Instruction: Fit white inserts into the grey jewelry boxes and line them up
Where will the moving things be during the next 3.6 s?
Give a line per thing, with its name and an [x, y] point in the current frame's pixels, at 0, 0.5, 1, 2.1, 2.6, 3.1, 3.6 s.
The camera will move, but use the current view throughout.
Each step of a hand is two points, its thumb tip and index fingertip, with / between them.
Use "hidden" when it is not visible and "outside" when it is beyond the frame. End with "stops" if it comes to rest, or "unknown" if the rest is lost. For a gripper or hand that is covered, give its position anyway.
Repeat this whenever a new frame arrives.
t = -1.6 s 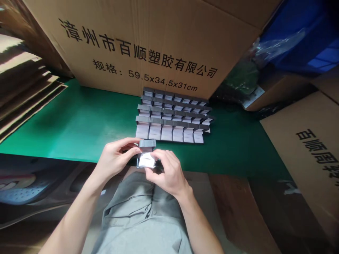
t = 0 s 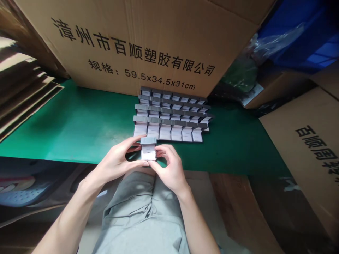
open grey jewelry box with white insert: [148, 150] [149, 152] [149, 153] [148, 157] [146, 155] stops
left hand: [149, 163]/[145, 136] [148, 166]/[146, 138] [149, 167]/[149, 139] [148, 170]/[147, 152] [146, 162]/[148, 144] [144, 159]/[149, 140] [143, 159]/[148, 143]
right hand: [150, 160]/[153, 150] [155, 157]/[152, 155] [153, 159]/[151, 153] [149, 168]/[147, 159] [150, 167]/[151, 156] [158, 160]/[150, 157] [157, 163]/[152, 158]

